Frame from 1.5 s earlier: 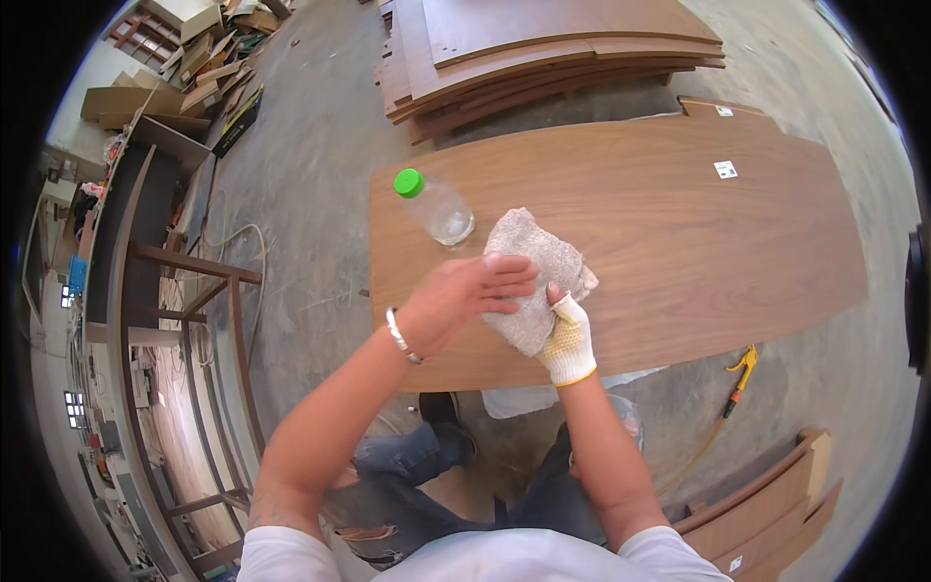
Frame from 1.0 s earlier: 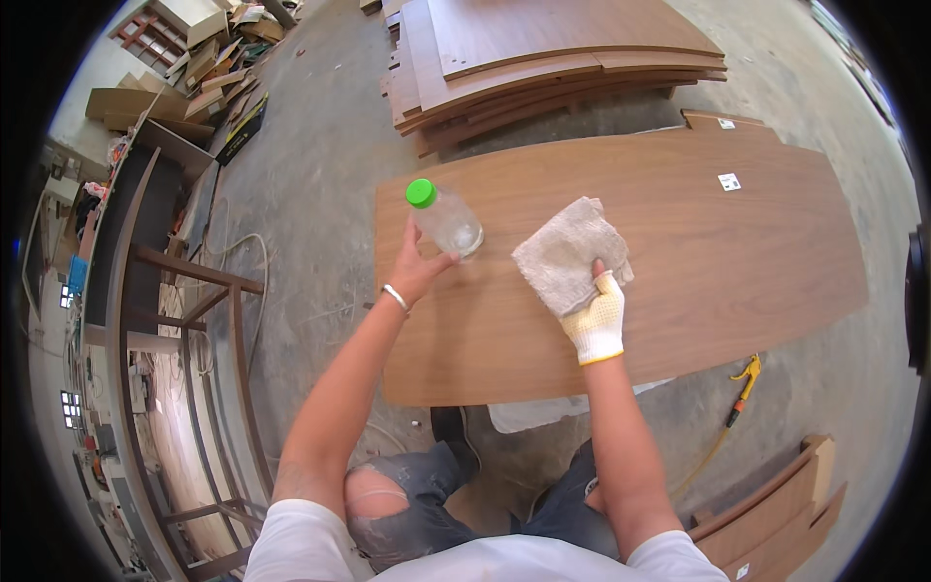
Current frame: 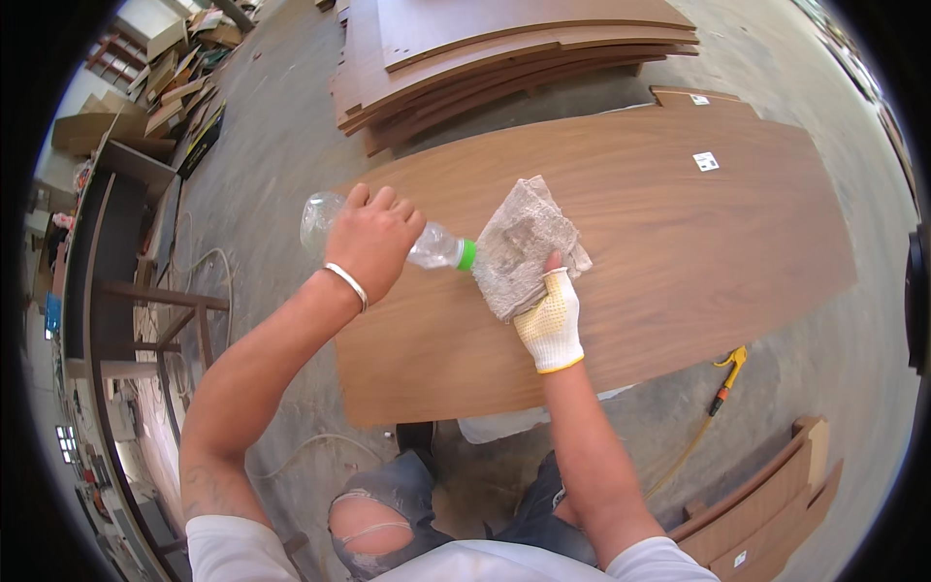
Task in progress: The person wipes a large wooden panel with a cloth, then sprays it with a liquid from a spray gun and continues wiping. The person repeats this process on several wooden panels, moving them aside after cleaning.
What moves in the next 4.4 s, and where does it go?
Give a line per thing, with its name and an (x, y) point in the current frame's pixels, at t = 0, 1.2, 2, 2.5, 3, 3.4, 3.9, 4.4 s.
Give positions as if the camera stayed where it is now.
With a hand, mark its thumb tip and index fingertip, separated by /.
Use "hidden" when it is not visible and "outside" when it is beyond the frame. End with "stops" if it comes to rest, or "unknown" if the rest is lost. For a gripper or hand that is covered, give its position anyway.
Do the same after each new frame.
clear plastic bottle with green cap: (390, 237) (315, 350) (295, 346) stops
folded beige cloth: (527, 247) (359, 179) (329, 315) (343, 391) (338, 317) (361, 378) (332, 278) (362, 368)
left hand: (392, 240)/(403, 233) (336, 353)/(316, 354) (390, 417)/(380, 398) (402, 431)/(373, 398) (389, 425)/(384, 401) (399, 427)/(388, 401) (390, 428)/(384, 401) (371, 427)/(373, 408)
right hand: (557, 254)/(533, 237) (363, 192)/(359, 171) (342, 322)/(326, 322) (362, 416)/(344, 408) (353, 339)/(334, 328) (386, 403)/(359, 386) (341, 297)/(330, 289) (373, 387)/(353, 369)

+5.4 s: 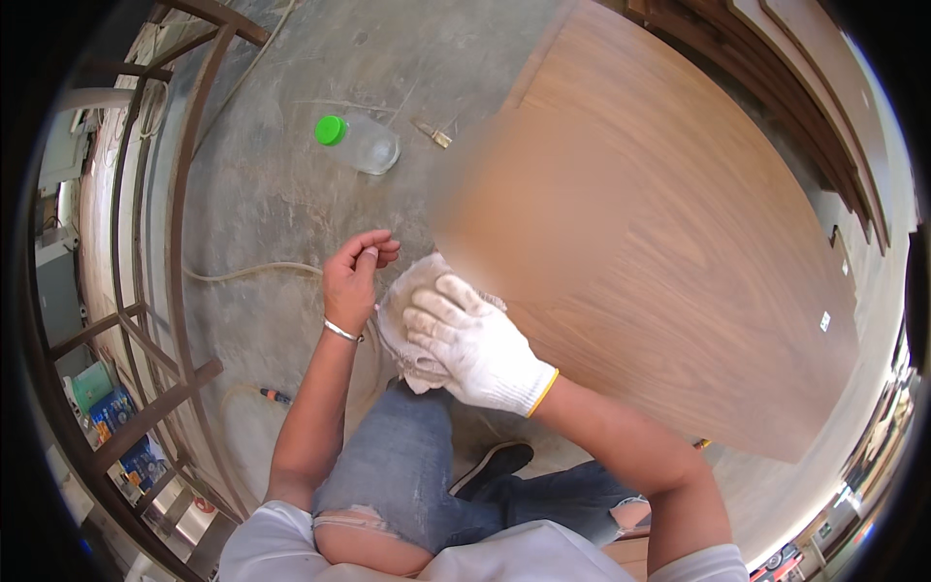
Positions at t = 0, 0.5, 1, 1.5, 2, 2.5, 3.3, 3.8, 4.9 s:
clear plastic bottle with green cap: (359, 143) (359, 143) (359, 143) (359, 143) (359, 143) (359, 143) (355, 134) (349, 153) (366, 175)
folded beige cloth: (426, 320) (514, 373) (563, 298) (468, 254) (460, 257) (472, 180) (428, 295) (555, 185) (528, 152)
left hand: (371, 247)/(386, 234) (454, 246)/(476, 209) (449, 291)/(459, 247) (415, 295)/(423, 271) (438, 317)/(438, 296) (361, 197)/(337, 181) (368, 152)/(338, 127) (341, 168)/(355, 122) (393, 190)/(368, 172)
right hand: (429, 369)/(417, 329) (535, 425)/(512, 390) (552, 356)/(553, 314) (476, 303)/(457, 261) (470, 308)/(449, 266) (468, 236)/(452, 194) (430, 349)/(414, 302) (620, 189)/(583, 164) (536, 206)/(534, 169)

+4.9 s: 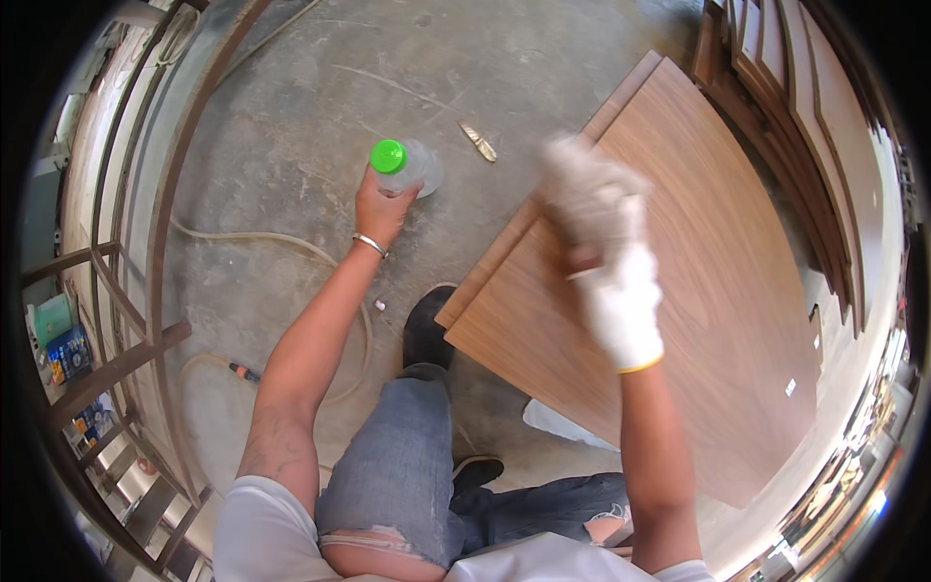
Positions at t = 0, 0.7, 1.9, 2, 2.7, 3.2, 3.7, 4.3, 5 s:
clear plastic bottle with green cap: (404, 166) (409, 167) (409, 167) (409, 167) (409, 167) (409, 167) (409, 167) (409, 167) (342, 217)
folded beige cloth: (589, 194) (589, 153) (619, 82) (538, 170) (461, 318) (540, 417) (463, 363) (589, 167) (580, 306)
left hand: (422, 186)/(399, 161) (424, 305)/(418, 277) (464, 352)/(456, 307) (462, 353)/(454, 309) (403, 296)/(411, 286) (404, 283)/(415, 276) (383, 286)/(393, 280) (407, 228)/(376, 192) (355, 223)/(331, 206)
right hand: (584, 247)/(590, 211) (567, 200)/(564, 167) (623, 117)/(610, 95) (532, 201)/(514, 174) (466, 370)/(450, 335) (548, 454)/(533, 421) (476, 406)/(458, 370) (585, 213)/(589, 182) (631, 338)/(606, 304)

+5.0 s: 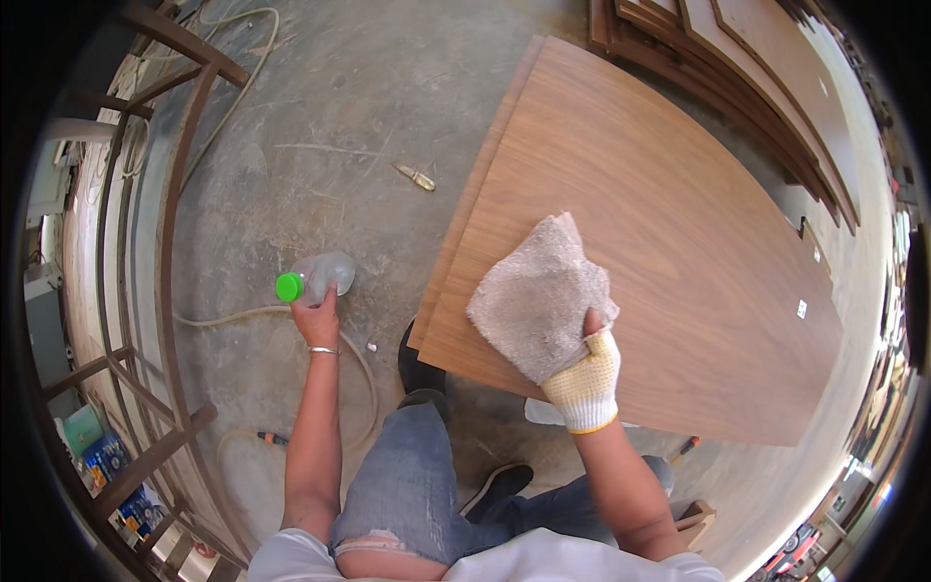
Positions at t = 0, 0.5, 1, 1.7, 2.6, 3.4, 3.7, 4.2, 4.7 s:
clear plastic bottle with green cap: (317, 278) (323, 290) (356, 200) (638, 238) (683, 277) (694, 276) stops
folded beige cloth: (540, 297) (493, 385) (746, 415) (724, 403) (796, 244) (757, 378) (757, 382) (744, 405) (745, 399)
left hand: (332, 280)/(308, 271) (330, 296)/(310, 281) (344, 207)/(318, 182) (600, 263)/(590, 200) (630, 294)/(635, 228) (463, 187)/(430, 167) (436, 170)/(403, 174) (434, 259)/(408, 255) (426, 310)/(407, 308)
right hand: (597, 311)/(567, 287) (499, 434)/(496, 396) (723, 434)/(742, 431) (700, 428)/(733, 409) (788, 246)/(800, 243) (736, 389)/(756, 383) (737, 389)/(756, 387) (724, 412)/(746, 418) (727, 411)/(747, 414)

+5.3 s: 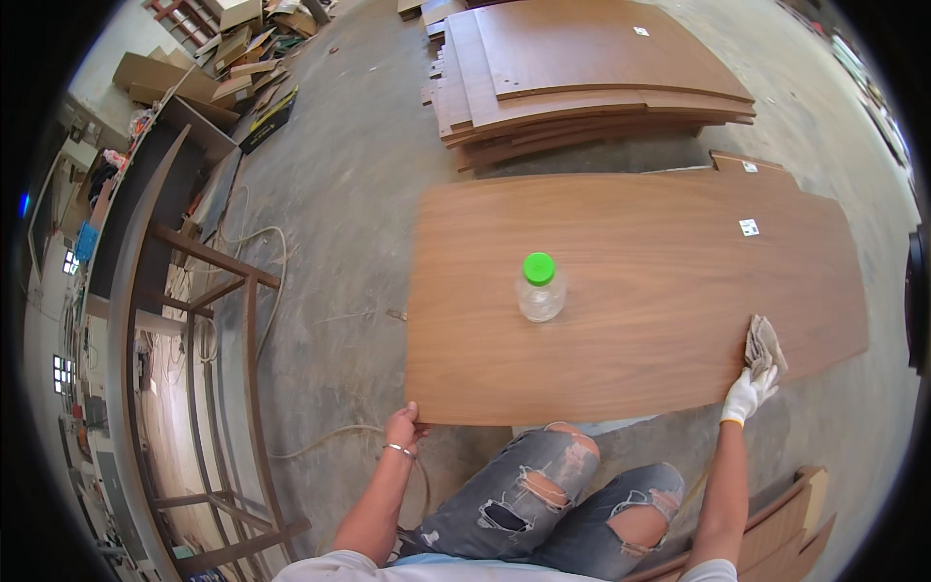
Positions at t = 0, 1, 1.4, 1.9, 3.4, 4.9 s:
folded beige cloth: (764, 346) (587, 431) (771, 378) (768, 375) (802, 207) (818, 271)
large wooden panel with white label: (637, 294) (602, 315) stops
left hand: (413, 399)/(422, 406) (428, 402)/(432, 393) (638, 351)/(656, 325) (672, 324)/(688, 299) (643, 307)/(641, 268) (638, 308)/(634, 266)
right hand: (749, 370)/(771, 359) (602, 461)/(594, 450) (746, 406)/(777, 394) (744, 401)/(771, 384) (791, 213)/(800, 209) (808, 281)/(820, 281)

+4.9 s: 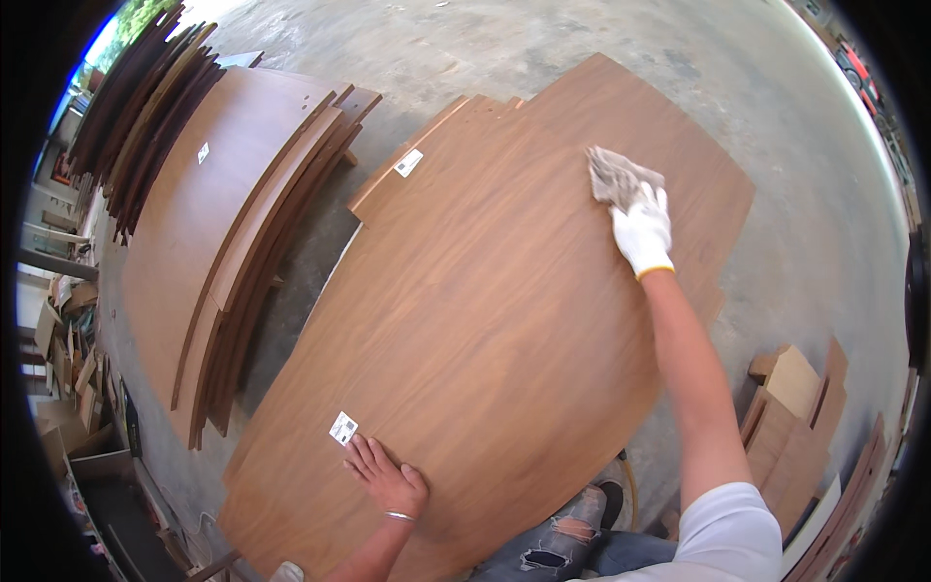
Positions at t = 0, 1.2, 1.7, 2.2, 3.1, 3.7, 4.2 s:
folded beige cloth: (621, 178) (326, 331) (364, 278) (546, 359) (544, 367) (552, 361) (540, 363)
left hand: (407, 468)/(369, 440) (429, 455)/(387, 429) (434, 443)/(395, 419) (427, 427)/(392, 399) (358, 332)/(333, 312) (398, 477)/(364, 459) (297, 573)/(280, 577)
right hand: (615, 207)/(633, 184) (333, 356)/(325, 324) (384, 302)/(378, 273) (557, 400)/(545, 369) (558, 410)/(545, 375) (561, 399)/(552, 368) (556, 388)/(551, 371)

